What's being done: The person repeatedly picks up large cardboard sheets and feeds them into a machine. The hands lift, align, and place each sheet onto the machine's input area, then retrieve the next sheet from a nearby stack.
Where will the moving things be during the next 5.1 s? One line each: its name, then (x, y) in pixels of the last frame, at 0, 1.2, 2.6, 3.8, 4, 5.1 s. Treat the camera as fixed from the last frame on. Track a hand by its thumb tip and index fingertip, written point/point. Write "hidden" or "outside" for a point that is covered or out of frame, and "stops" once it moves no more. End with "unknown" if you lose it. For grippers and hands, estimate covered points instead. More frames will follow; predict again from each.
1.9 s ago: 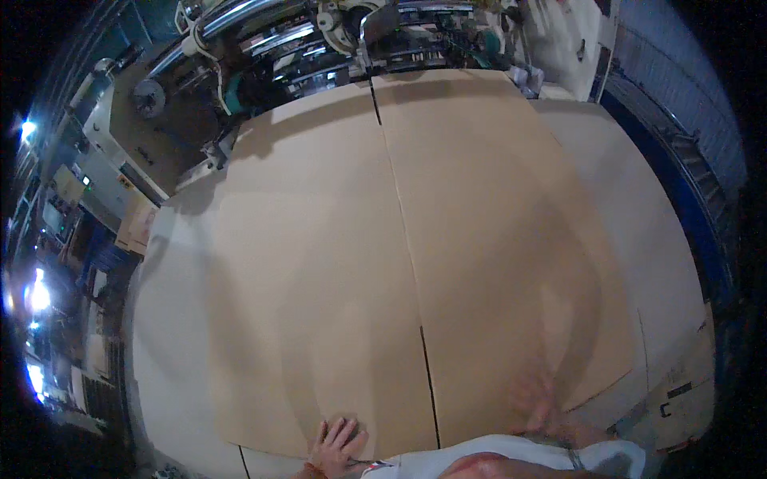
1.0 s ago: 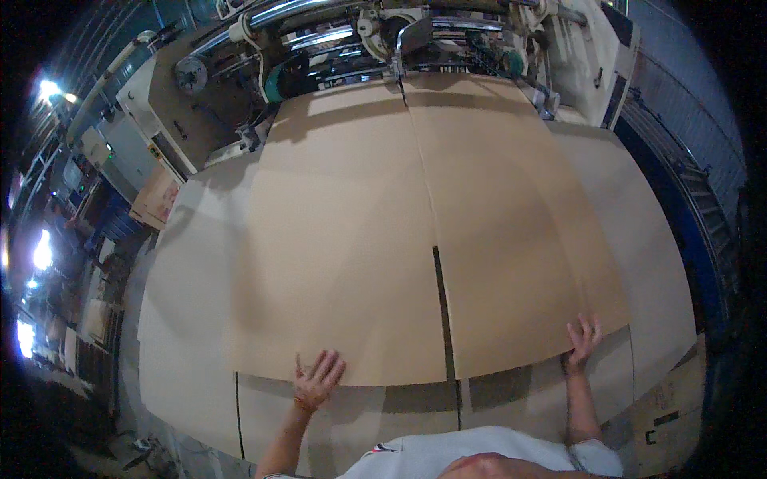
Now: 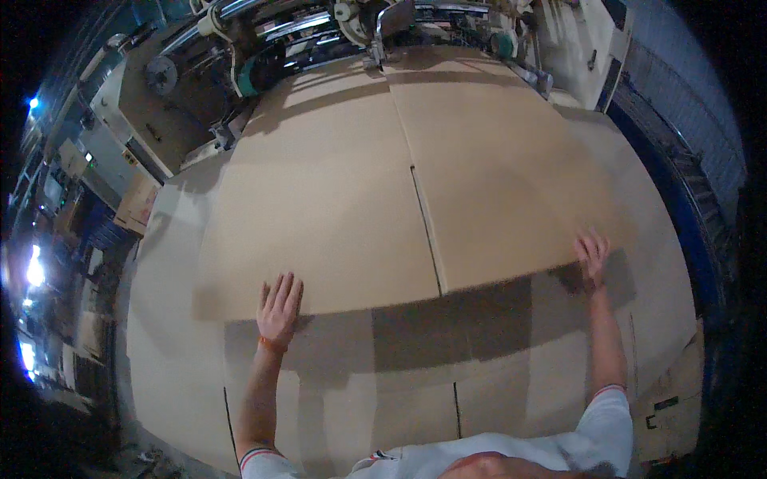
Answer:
large brown slotted cardboard sheet: (406, 146) (378, 89) (378, 89) hidden hidden hidden
large brown slotted cardboard sheet: (407, 347) (407, 347) (302, 326) (416, 358) (417, 370) (434, 321)
left hand: (300, 296)/(300, 280) (261, 371)/(241, 352) (144, 426)/(146, 417) outside/(291, 477) outside/(274, 478) (144, 389)/(138, 383)
right hand: (579, 252)/(577, 242) (510, 308)/(513, 287) (564, 378)/(559, 374) (419, 187)/(405, 196) (426, 199)/(397, 207) (647, 396)/(643, 389)

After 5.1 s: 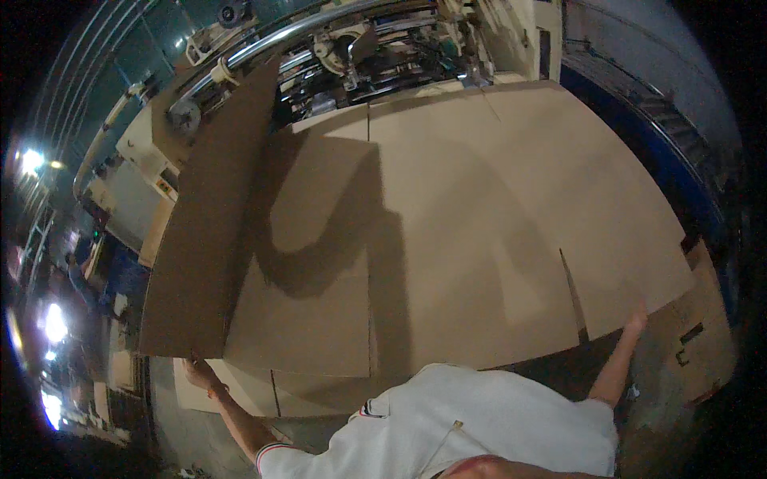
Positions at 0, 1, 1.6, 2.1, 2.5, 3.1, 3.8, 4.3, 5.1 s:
large brown slotted cardboard sheet: (413, 228) (413, 217) (399, 210) (394, 208) (402, 207) (389, 202) (395, 201) (400, 212) (423, 249)
left hand: (195, 348)/(190, 344) (329, 338)/(329, 320) (362, 358)/(365, 343) (351, 364)/(355, 346) (326, 345)/(312, 320) (234, 244)/(239, 253) (228, 250)/(229, 260) (232, 251)/(228, 259) (251, 316)/(251, 322)
right hand: (645, 299)/(640, 297) (565, 260)/(570, 230) (526, 312)/(511, 293) (519, 319)/(503, 305) (531, 292)/(521, 275) (537, 132)/(534, 142) (532, 124)/(545, 134) (539, 125)/(540, 134) (567, 171)/(574, 178)

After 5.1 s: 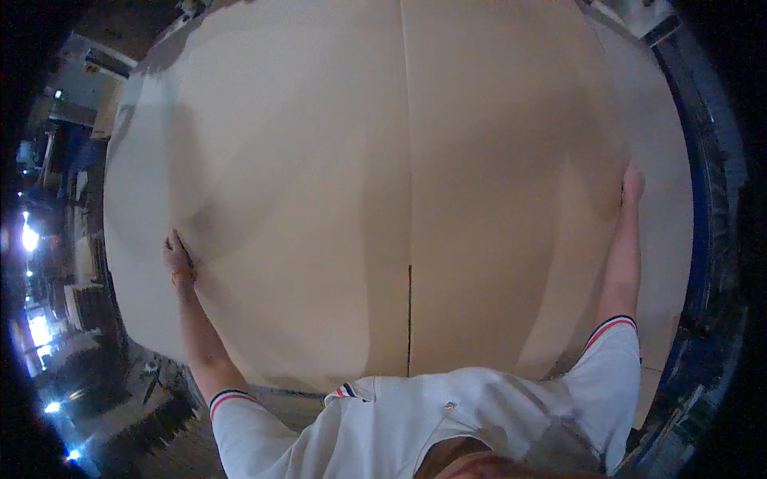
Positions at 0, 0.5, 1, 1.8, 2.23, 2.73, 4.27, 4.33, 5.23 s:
large brown slotted cardboard sheet: (409, 168) (362, 162) (320, 142) (343, 103) (343, 100) (345, 104) (385, 164) (389, 162) (382, 151)
left hand: (171, 233)/(175, 235) (156, 279)/(163, 280) (151, 304)/(150, 302) (113, 213)/(123, 215) (124, 198)/(117, 196) (129, 193)/(121, 196) (286, 250)/(274, 223) (316, 292)/(304, 257) (311, 338)/(303, 314)
right hand: (627, 157)/(628, 167) (619, 164)/(623, 164) (641, 186)/(641, 184) (649, 102)/(638, 105) (655, 103)/(657, 109) (659, 149)/(655, 159) (461, 224)/(475, 200) (454, 247)/(466, 220) (452, 343)/(470, 315)

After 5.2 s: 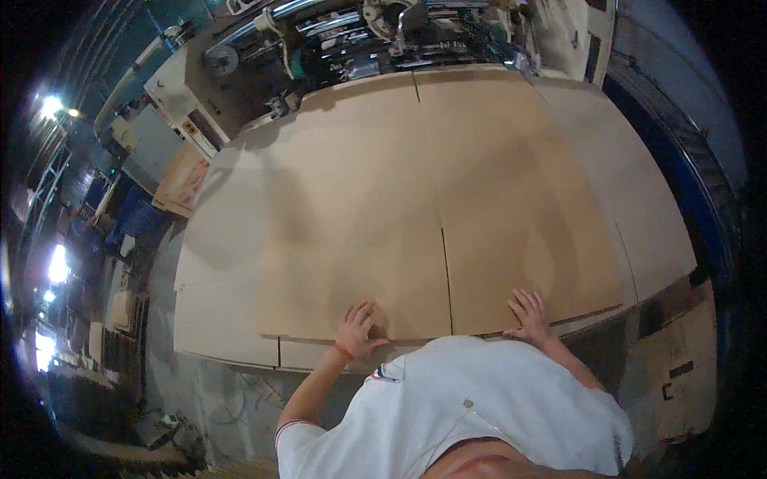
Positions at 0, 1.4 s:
large brown slotted cardboard sheet: (435, 189) (430, 168)
left hand: (387, 340)/(384, 312) (360, 300)/(371, 285)
right hand: (504, 333)/(512, 302) (534, 275)/(525, 266)

